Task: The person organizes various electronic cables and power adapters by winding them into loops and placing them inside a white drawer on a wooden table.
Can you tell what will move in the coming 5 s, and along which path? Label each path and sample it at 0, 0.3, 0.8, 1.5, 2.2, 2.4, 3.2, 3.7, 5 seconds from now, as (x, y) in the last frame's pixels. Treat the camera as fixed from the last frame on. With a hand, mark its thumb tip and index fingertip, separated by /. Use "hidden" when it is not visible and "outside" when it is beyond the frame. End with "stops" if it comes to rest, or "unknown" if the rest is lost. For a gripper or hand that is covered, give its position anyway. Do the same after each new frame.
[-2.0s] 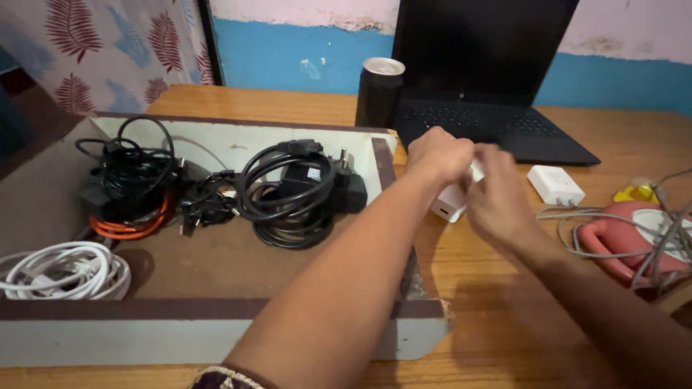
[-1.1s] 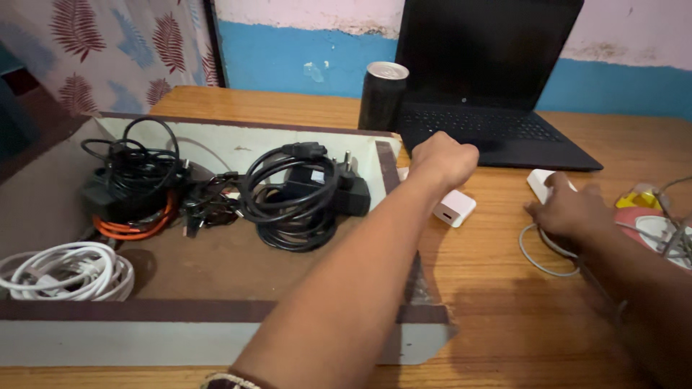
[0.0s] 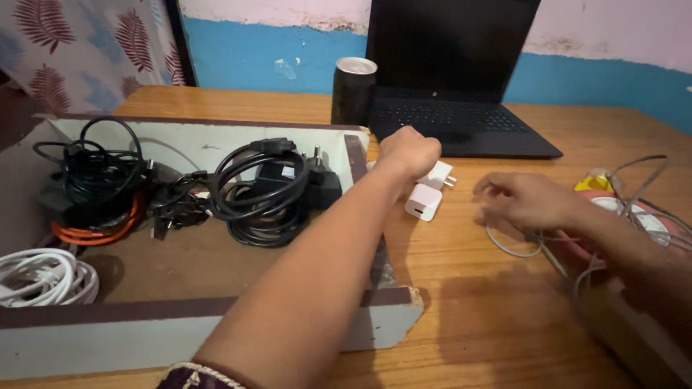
red round extension reel with grey cord: (616, 221) (616, 221) (608, 238) (596, 243) (590, 223) (644, 219) (603, 212) (569, 199) (569, 199)
olive extension box with white socket: (638, 330) (638, 330) (638, 330) (638, 330) (638, 330) (638, 330) (638, 330) outside (665, 267)
right hand: (478, 216)/(483, 189) (521, 266)/(502, 207) (545, 217)/(537, 215) (549, 222)/(551, 183) (557, 215)/(556, 196) (595, 190)/(606, 175) (526, 230)/(514, 211) (621, 343)/(596, 309) (566, 287)/(559, 257)

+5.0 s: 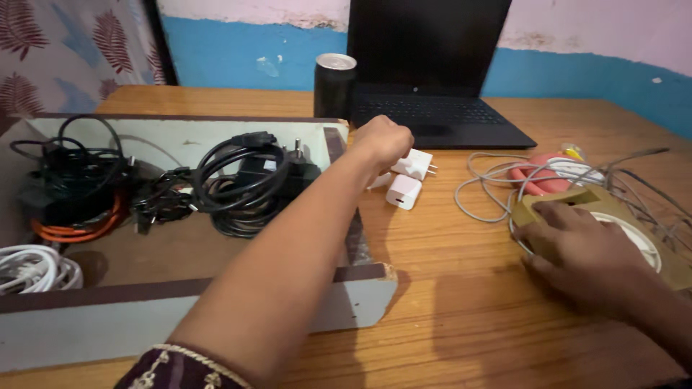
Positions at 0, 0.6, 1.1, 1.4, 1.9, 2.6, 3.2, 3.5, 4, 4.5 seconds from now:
cream two-pin charger: (378, 180) (378, 180) (378, 180) (381, 181) (384, 182) (390, 183) (399, 187) stops
olive extension box with white socket: (605, 238) (542, 231) stops
left hand: (404, 144)/(402, 155) (379, 112)/(376, 110) (378, 109)/(371, 105) (378, 99)/(369, 98) (371, 83)/(374, 100) (290, 100)/(285, 96) (298, 111)/(294, 100) (298, 109)/(293, 100) (302, 113)/(298, 108) (302, 113)/(297, 105)
right hand: (530, 265)/(523, 237) (377, 203)/(374, 169) (404, 206)/(397, 191) (421, 210)/(421, 196) (375, 199)/(370, 167) (393, 195)/(401, 174) (337, 178)/(334, 176) (361, 170)/(371, 156) (386, 161)/(391, 142) (392, 164)/(395, 153)

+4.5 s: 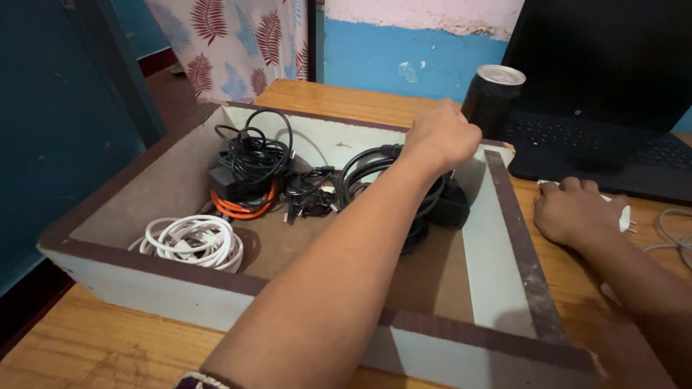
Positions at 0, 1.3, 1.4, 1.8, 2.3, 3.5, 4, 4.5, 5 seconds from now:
white USB charging cable: (192, 241) (192, 241) (192, 241) (192, 241) (192, 241) (192, 241) (192, 241) (192, 241) (212, 236)
white spiral cable protector: (544, 183) (550, 152) (565, 142) hidden hidden (532, 252) stops
left hand: (463, 129)/(455, 119) (482, 146)/(483, 141) (530, 142)/(516, 150) (637, 150)/(616, 156) outside/(674, 244) (672, 324)/(639, 261) (441, 196)/(426, 190) (307, 251)/(293, 220) (197, 243)/(214, 221)
right hand: (543, 198)/(546, 185) (553, 169)/(558, 155) (572, 160)/(580, 148) (644, 207)/(643, 188) (599, 260)/(629, 235) (596, 309)/(593, 281) (578, 309)/(571, 272) (531, 294)/(535, 271) (536, 293)/(536, 278)

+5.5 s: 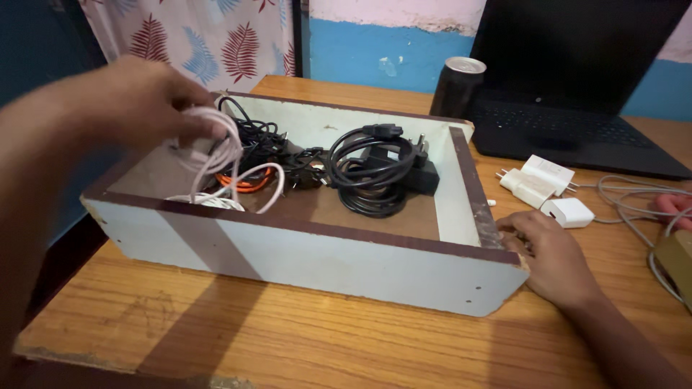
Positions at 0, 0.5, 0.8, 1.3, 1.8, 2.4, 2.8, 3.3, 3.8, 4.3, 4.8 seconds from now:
white USB charging cable: (216, 151) (235, 62) (402, 109) (555, 173) (565, 193) (571, 169) (568, 172) (556, 172) (617, 201) (683, 244) (655, 200)
left hand: (213, 125)/(214, 116) outside/(228, 30) (379, 49)/(382, 83) (551, 144)/(543, 154) (564, 161)/(552, 169) (525, 125)/(520, 149) (515, 124)/(517, 145) (501, 122)/(508, 139) (627, 157)/(625, 173) (595, 161)/(593, 148) (604, 164)/(582, 172)
right hand: (501, 239)/(500, 229) (498, 238)/(497, 230) (545, 192)/(542, 171) (585, 193)/(576, 188) (572, 189)/(564, 195) (653, 208)/(645, 220) (662, 214)/(662, 224) (665, 220)/(665, 210) (609, 191)/(607, 158) outside/(683, 176) outside

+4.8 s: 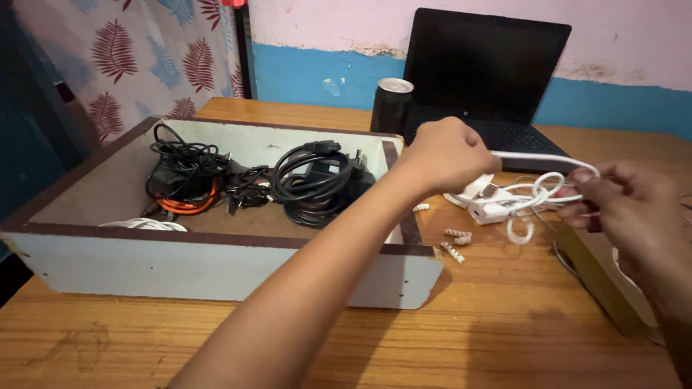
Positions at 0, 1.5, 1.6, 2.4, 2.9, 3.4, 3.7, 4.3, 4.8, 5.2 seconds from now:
white USB charging cable: (537, 192) (589, 210) (591, 218) (566, 178) (534, 192) (520, 195) (543, 200) (568, 196) (575, 217) (576, 205)
left hand: (500, 166)/(486, 173) (524, 151)/(510, 180) (503, 138)/(498, 166) (584, 212)/(550, 199) (527, 158)/(522, 170) (524, 184)/(502, 185) (506, 162)/(513, 176) (555, 216)/(523, 209) (554, 241)/(535, 224) (535, 226)/(492, 221)
right hand: (582, 176)/(571, 180) (622, 186)/(583, 198) (609, 187)/(576, 199) (574, 162)/(551, 165) (557, 191)/(543, 187) (520, 203)/(502, 204) (587, 199)/(573, 193) (635, 195)/(626, 187) (643, 197)/(626, 186) (641, 181)/(630, 172)

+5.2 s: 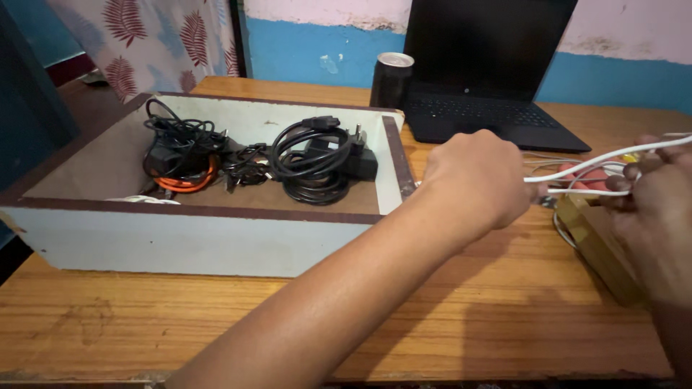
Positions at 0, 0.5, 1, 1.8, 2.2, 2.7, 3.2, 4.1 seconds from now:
white USB charging cable: (578, 176) (550, 167) (577, 234) (531, 195) (565, 181) (589, 140) (513, 184) (499, 217)
left hand: (537, 196)/(492, 193) (557, 188)/(545, 172) (544, 134)/(505, 103) (504, 155)/(495, 156) (480, 119)/(448, 145) (411, 82)/(382, 113) (388, 129)/(382, 135) (465, 174)/(461, 153)
right hand: (645, 152)/(634, 142) (573, 194)/(558, 191) (580, 207)/(580, 210) (580, 153)/(531, 168) (611, 138)/(581, 158) (624, 148)/(609, 159) (567, 159)/(571, 158) (457, 195)/(456, 192)

